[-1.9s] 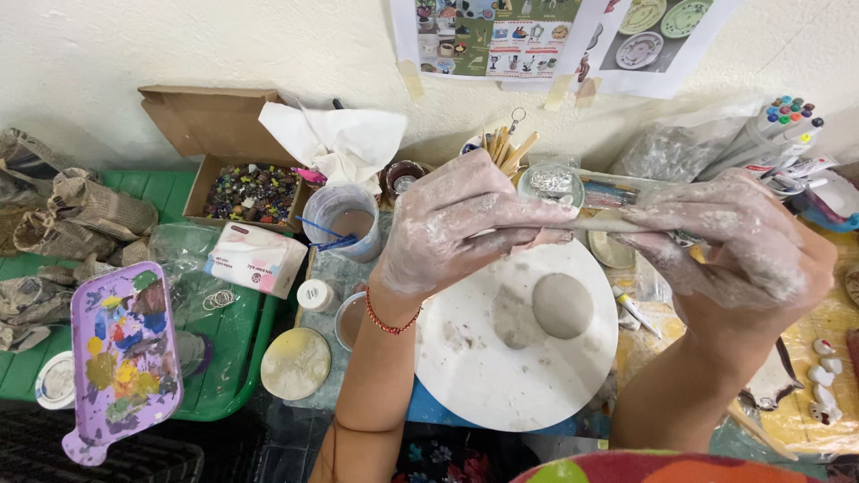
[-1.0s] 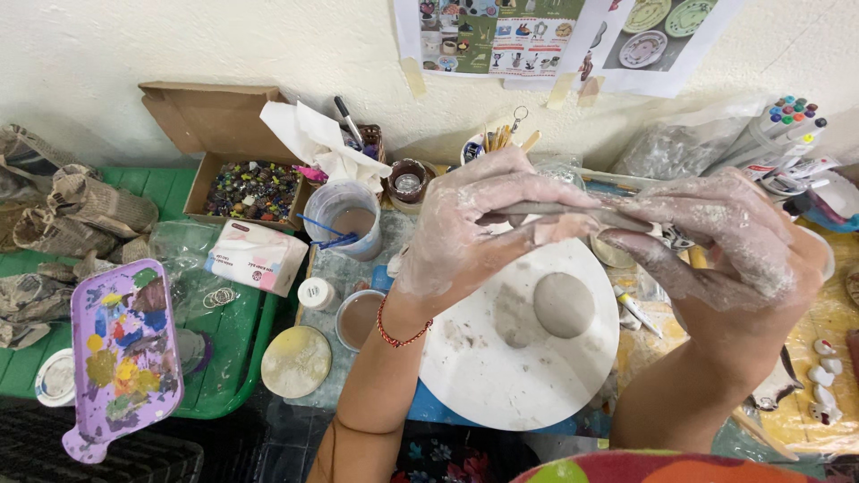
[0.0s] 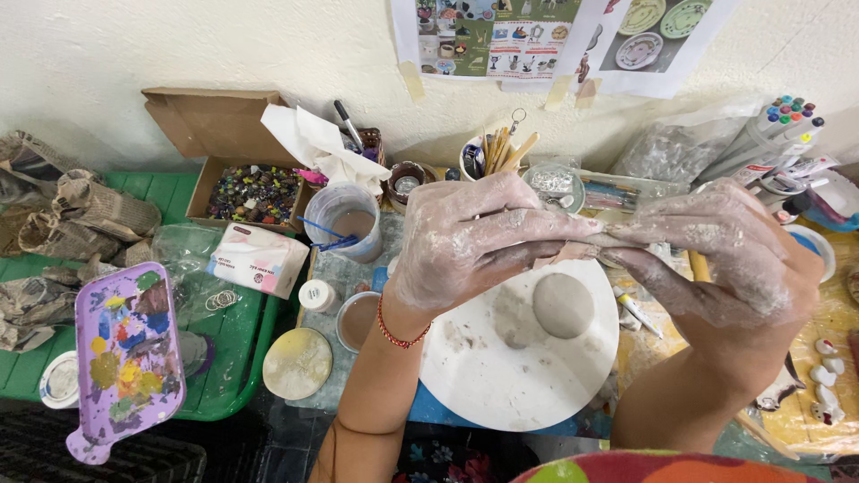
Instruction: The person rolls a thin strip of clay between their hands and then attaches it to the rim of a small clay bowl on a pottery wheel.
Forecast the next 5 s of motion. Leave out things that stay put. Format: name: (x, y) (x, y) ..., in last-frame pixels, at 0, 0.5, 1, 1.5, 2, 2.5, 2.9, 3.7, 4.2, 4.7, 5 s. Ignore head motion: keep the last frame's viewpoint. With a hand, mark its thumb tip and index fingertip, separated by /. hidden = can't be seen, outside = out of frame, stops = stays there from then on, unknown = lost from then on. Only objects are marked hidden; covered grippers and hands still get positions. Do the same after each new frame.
thin gray clay strip: (607, 240) (595, 216) (598, 207) (604, 186) (620, 242) (608, 288) (605, 294) (598, 303) (598, 306) (594, 304) (594, 282)
left hand: (576, 256)/(590, 220) (546, 228)/(565, 188) (543, 229)/(552, 178) (526, 204)/(536, 169) (566, 245)/(586, 228) (567, 264)/(593, 247) (575, 262)/(597, 252) (573, 266)/(598, 258) (571, 267)/(593, 259) (573, 278)/(584, 274) (570, 294)/(581, 279)
right hand: (606, 246)/(645, 216) (633, 225)/(682, 199) (649, 216)/(691, 199) (685, 208)/(709, 194) (674, 256)/(695, 250) (633, 313)/(646, 295) (627, 335)/(640, 328) (571, 355)/(600, 331) (573, 352)/(608, 332) (586, 325)/(604, 311) (599, 301)/(606, 286)

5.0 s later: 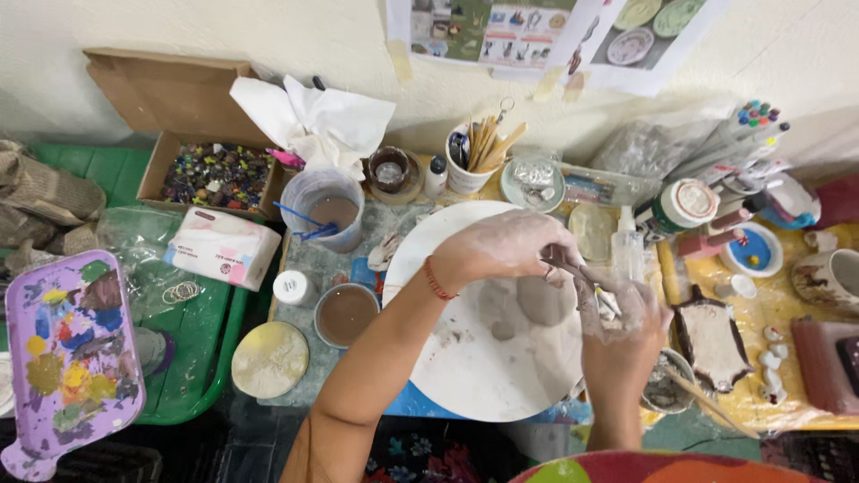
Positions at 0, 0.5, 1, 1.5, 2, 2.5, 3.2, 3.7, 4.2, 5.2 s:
thin gray clay strip: (577, 271) (553, 206) (542, 238) (562, 261) (570, 264) (570, 260) (568, 255) (566, 241) (577, 233) (577, 219)
left hand: (554, 282)/(564, 267) (503, 226)/(526, 177) (505, 254)/(523, 215) (513, 282)/(541, 244) (520, 284)/(547, 242) (521, 278)/(551, 237) (522, 279)/(545, 238) (507, 254)/(513, 211) (506, 243)/(517, 207) (503, 234)/(517, 198)
right hand: (582, 290)/(590, 275) (554, 221)/(590, 187) (546, 236)/(596, 212) (562, 271)/(624, 243) (557, 276)/(636, 235) (561, 272)/(623, 241) (565, 275)/(619, 240) (577, 259)/(637, 235) (594, 248)/(648, 231) (584, 254)/(645, 202)

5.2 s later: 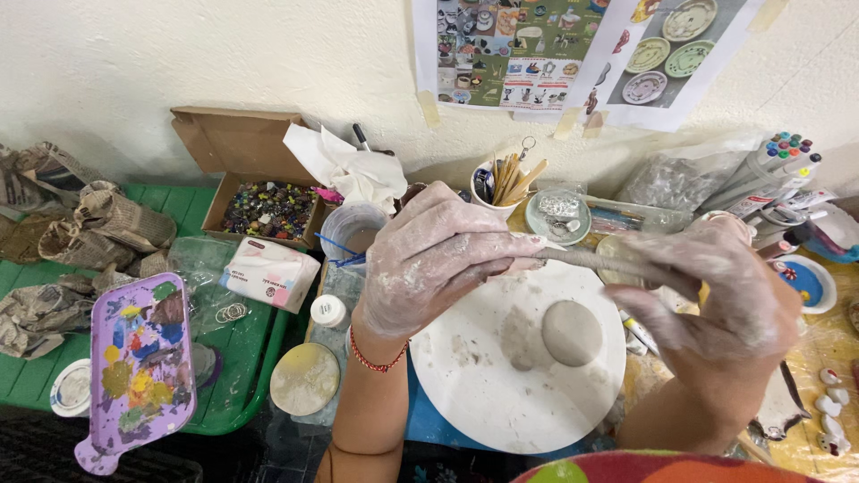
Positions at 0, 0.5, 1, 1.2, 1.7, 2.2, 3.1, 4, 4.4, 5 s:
thin gray clay strip: (591, 259) (574, 279) (576, 274) (583, 282) (588, 282) (590, 289) (580, 286) (578, 273) (575, 285) (584, 292)
left hand: (523, 270)/(534, 239) (532, 288)/(547, 263) (546, 295)/(556, 256) (547, 304)/(569, 272) (550, 294)/(566, 262) (559, 301)/(587, 274) (538, 294)/(548, 262) (541, 302)/(557, 253) (533, 306)/(548, 261) (552, 305)/(572, 275)
right hand: (600, 291)/(654, 245) (582, 291)/(619, 267) (591, 285)/(624, 263) (587, 287)/(630, 263) (597, 281)/(640, 257) (591, 294)/(632, 270) (589, 305)/(633, 274) (591, 293)/(634, 256) (589, 304)/(633, 274) (588, 300)/(618, 271)

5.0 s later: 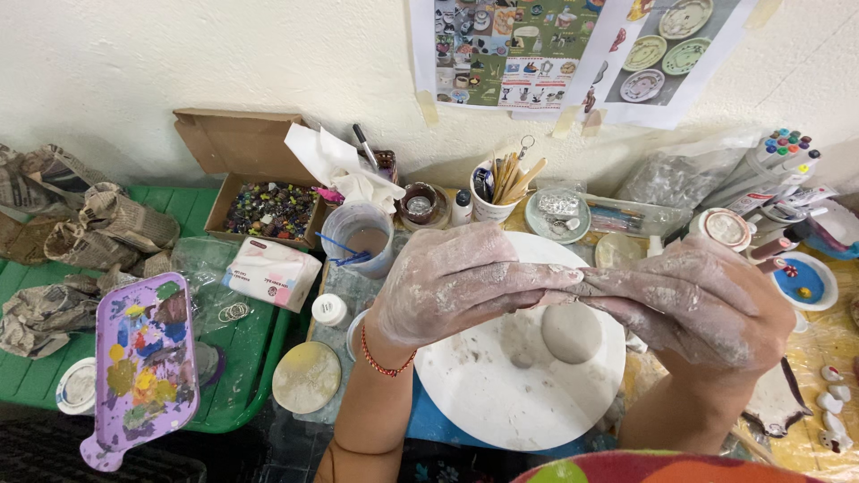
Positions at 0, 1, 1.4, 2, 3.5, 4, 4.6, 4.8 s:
thin gray clay strip: (582, 287) (581, 293) (584, 282) (596, 271) (591, 281) (596, 292) stops
left hand: (551, 300)/(569, 270) (534, 309)/(537, 273) (533, 298)/(539, 258) (524, 285)/(531, 249) (540, 290)/(559, 261) (566, 312)/(590, 276) (558, 304)/(571, 275) (555, 311)/(572, 275)
right hand: (587, 296)/(616, 266) (595, 299)/(639, 270) (605, 295)/(651, 268) (618, 278)/(664, 265) (598, 288)/(647, 263) (600, 294)/(647, 271) (593, 305)/(645, 281) (593, 305)/(641, 274)

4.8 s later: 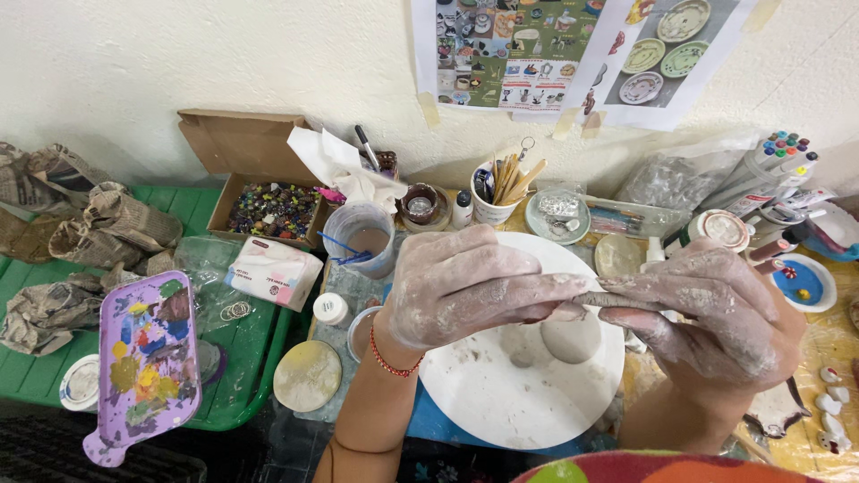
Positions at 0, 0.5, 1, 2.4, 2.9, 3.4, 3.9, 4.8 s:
thin gray clay strip: (593, 298) (593, 297) (585, 293) (588, 291) (590, 282) (601, 251) (703, 334) (574, 406)
left hand: (557, 313)/(575, 278) (555, 318)/(571, 282) (544, 308)/(559, 275) (551, 312)/(567, 278) (540, 299)/(556, 268) (531, 258)/(544, 214) (631, 340)/(653, 271) (552, 432)/(559, 375)
right hand: (595, 307)/(644, 276) (614, 305)/(654, 275) (601, 301)/(650, 280) (599, 300)/(648, 278) (606, 286)/(651, 269) (637, 257)/(687, 244) (764, 353)/(784, 337) (625, 419)/(632, 399)

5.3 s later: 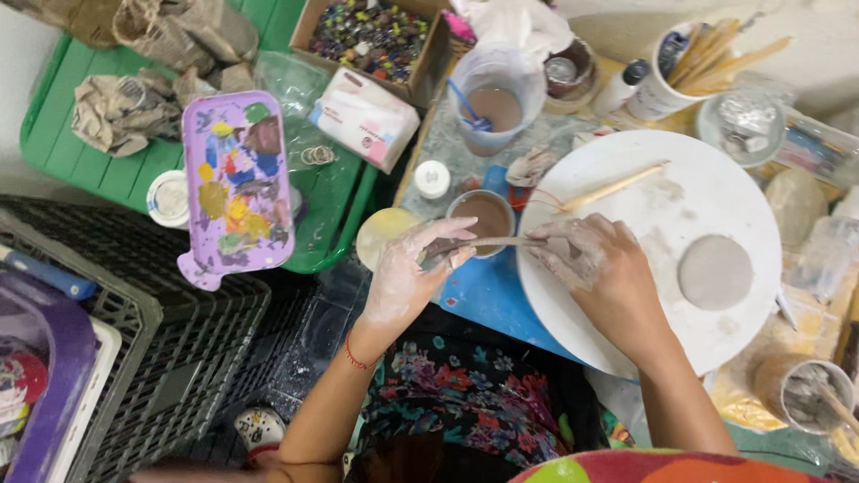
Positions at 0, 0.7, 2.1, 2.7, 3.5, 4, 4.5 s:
thin gray clay strip: (494, 241) (447, 225) (455, 219) (472, 216) (486, 218) (506, 220) (621, 249)
left hand: (470, 256)/(471, 220) (457, 233)/(460, 186) (440, 242)/(434, 195) (457, 236)/(457, 193) (467, 221)/(463, 213) (487, 231)/(481, 206) (597, 261)/(619, 238)
right hand: (544, 261)/(540, 237) (536, 259)/(534, 223) (484, 225)/(487, 205) (506, 227)/(507, 203) (505, 229)/(504, 210) (538, 238)/(539, 214) (703, 269)/(715, 251)

